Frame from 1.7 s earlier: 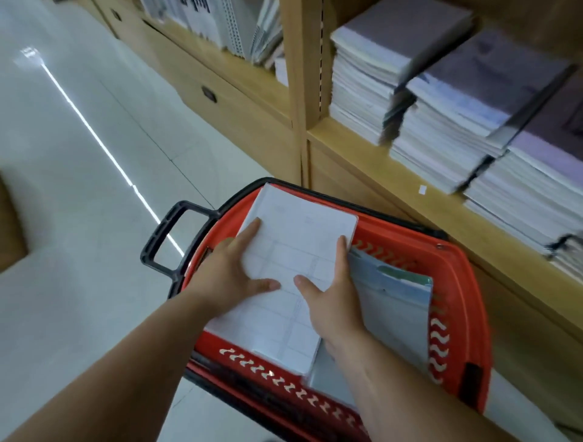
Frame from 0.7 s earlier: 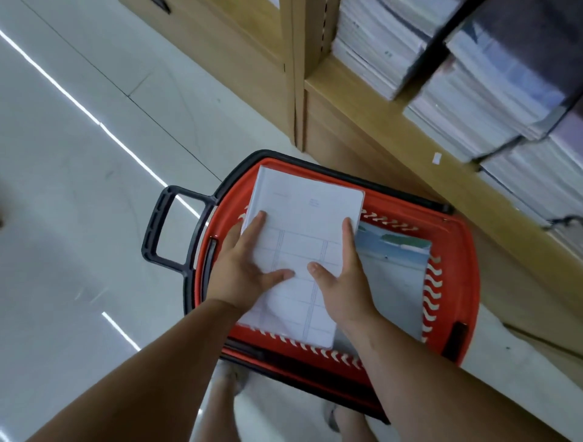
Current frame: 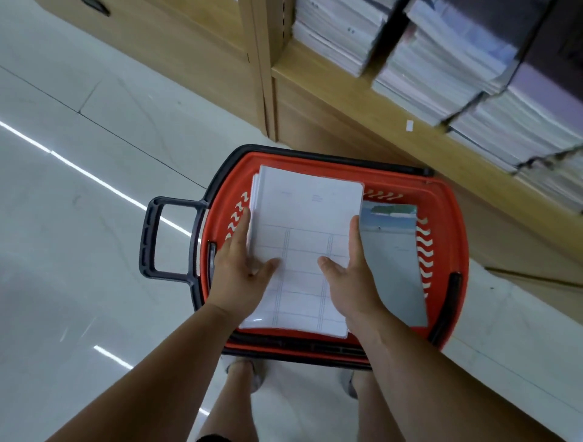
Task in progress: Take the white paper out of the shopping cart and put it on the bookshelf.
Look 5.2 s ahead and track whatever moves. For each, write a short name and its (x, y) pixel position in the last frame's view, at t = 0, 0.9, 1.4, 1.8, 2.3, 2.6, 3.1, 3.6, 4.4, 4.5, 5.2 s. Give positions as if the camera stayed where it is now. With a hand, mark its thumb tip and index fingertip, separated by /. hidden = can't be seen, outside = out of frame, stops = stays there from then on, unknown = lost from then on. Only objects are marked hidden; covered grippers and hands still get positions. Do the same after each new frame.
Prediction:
stack of white grid-lined paper notebooks: (302, 252) (310, 256) (322, 264) (349, 270) (550, 179) outside hidden outside outside outside outside
left hand: (278, 261)/(249, 208) (284, 265)/(267, 232) (292, 273)/(269, 230) (313, 282)/(305, 234) unknown
right hand: (322, 256)/(354, 213) (333, 261)/(361, 222) (353, 270)/(391, 228) (396, 283)/(413, 237) unknown

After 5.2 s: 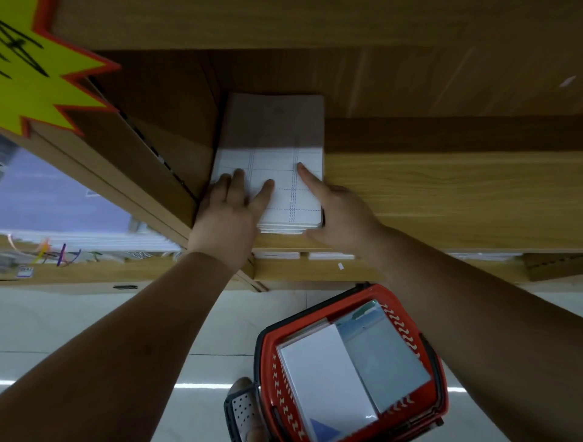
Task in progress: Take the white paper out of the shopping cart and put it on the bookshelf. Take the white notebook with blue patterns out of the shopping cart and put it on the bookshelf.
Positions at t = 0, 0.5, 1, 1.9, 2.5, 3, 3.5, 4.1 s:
stack of white grid-lined paper notebooks: (271, 159) (266, 159) (263, 157) (237, 161) stops
white notebook stack with blue triangle: (327, 384) (327, 384) (327, 384) (327, 384) (322, 379) (319, 380) (320, 387) (334, 418)
left hand: (258, 223)/(267, 173) (303, 221)/(308, 174) (302, 222)/(309, 171) (328, 391)/(310, 357) (316, 384)/(290, 359) (312, 384)/(286, 358) (307, 392)/(300, 374) (328, 422)/(326, 406)
right hand: (302, 236)/(301, 161) (315, 167)/(310, 157) (309, 172)/(303, 151) (367, 374)/(365, 356) (343, 376)/(344, 346) (335, 380)/(337, 346) (330, 382)/(326, 350) (348, 418)/(345, 375)

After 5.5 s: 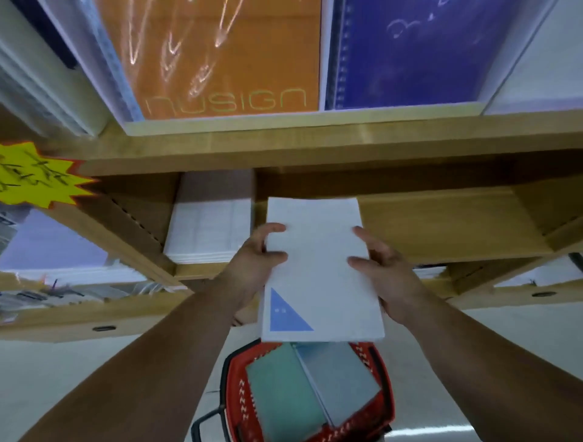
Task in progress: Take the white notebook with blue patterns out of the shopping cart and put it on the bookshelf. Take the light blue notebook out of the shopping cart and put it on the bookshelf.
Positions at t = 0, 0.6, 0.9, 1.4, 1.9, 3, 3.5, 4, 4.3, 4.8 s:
white notebook stack with blue triangle: (319, 267) (311, 237) (311, 234) (293, 205) (291, 204) (292, 215) stops
left hand: (284, 259)/(289, 233) (321, 288)/(299, 238) (297, 289)/(303, 244) (284, 253)/(286, 212) (269, 253)/(257, 214) (285, 309)/(269, 289) (309, 380)/(297, 360) (326, 378)/(306, 361) (323, 375)/(304, 357) (326, 371)/(300, 354)
right hand: (349, 261)/(351, 229) (331, 238)/(338, 210) (334, 280)/(346, 231) (312, 238)/(324, 202) (308, 243)/(325, 203) (349, 264)/(357, 247) (335, 369)/(338, 352) (335, 361)/(339, 341) (334, 365)/(338, 337) (331, 369)/(337, 336)

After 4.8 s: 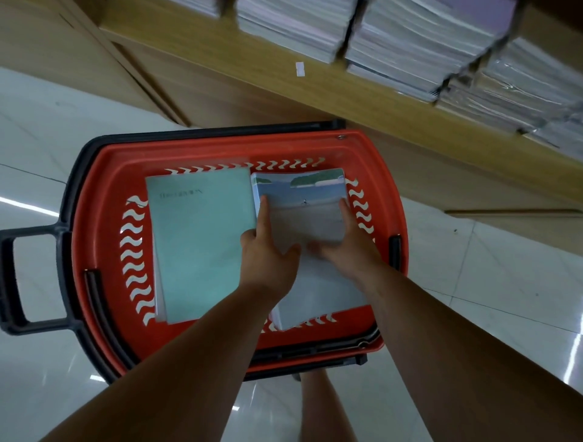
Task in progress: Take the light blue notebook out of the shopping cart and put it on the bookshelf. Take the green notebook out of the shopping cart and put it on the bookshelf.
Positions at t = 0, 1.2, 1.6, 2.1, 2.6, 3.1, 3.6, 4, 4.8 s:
light blue notebook stack with beach cover: (308, 248) (310, 246) (312, 246) (293, 312) hidden hidden hidden hidden hidden
left hand: (296, 242)/(259, 196) (295, 243)/(278, 194) (291, 243)/(279, 182) (218, 315)/(220, 110) unknown
right hand: (306, 242)/(340, 195) (317, 244)/(342, 205) (315, 242)/(339, 205) (353, 257)/(379, 187) unknown

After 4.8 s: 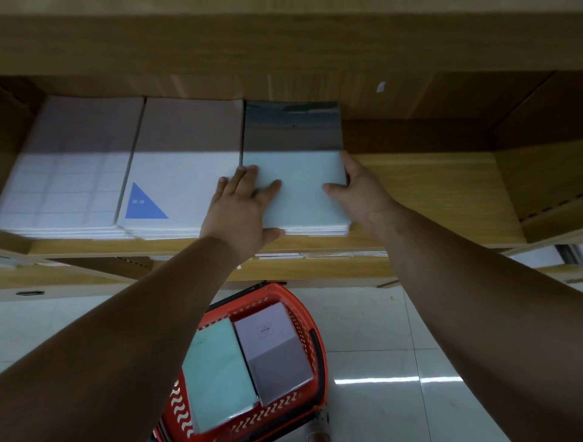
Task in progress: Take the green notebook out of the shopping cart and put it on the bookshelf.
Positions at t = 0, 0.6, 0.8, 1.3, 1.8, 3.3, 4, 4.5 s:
light blue notebook stack with beach cover: (295, 166) (312, 167) stops
green notebook stack: (218, 375) (218, 375) (218, 375) (218, 375) (212, 372) (211, 377) (166, 415) outside
left hand: (284, 225)/(277, 173) (234, 283)/(224, 247) (198, 373)/(187, 345) (201, 385)/(183, 365) (203, 377)/(180, 355) (201, 382)/(190, 357) (140, 433)/(127, 390) outside
right hand: (324, 184)/(335, 149) (311, 269)/(323, 246) (268, 337)/(273, 320) (219, 371)/(231, 346) (224, 372)/(235, 344) (211, 371)/(220, 343) (199, 399)/(200, 362) outside/(155, 423)

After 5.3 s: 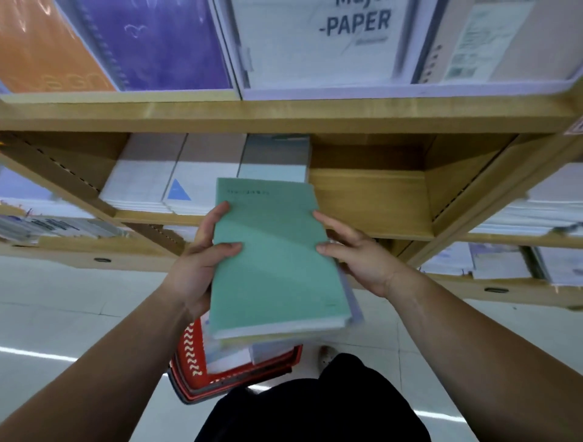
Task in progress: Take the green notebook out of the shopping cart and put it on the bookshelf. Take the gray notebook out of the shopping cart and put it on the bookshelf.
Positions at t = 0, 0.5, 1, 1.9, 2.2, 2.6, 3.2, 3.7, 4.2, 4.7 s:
green notebook stack: (275, 255) (356, 218) (349, 186) (343, 177) (342, 176) (340, 174) (338, 174) hidden hidden hidden
left hand: (242, 251)/(237, 207) (328, 221)/(329, 185) (327, 206)/(327, 172) (321, 231)/(320, 191) (313, 222)/(304, 186) (313, 217)/(307, 192) (281, 251)/(274, 233) (220, 333)/(213, 316) (250, 325)/(243, 313) (254, 318)/(240, 311)
right hand: (316, 249)/(313, 210) (375, 225)/(380, 195) (367, 184)/(374, 167) (358, 230)/(369, 181) (352, 226)/(366, 184) (350, 215)/(361, 180) (319, 251)/(344, 220) (245, 318)/(254, 302) (265, 316)/(272, 303) (264, 321)/(273, 301)

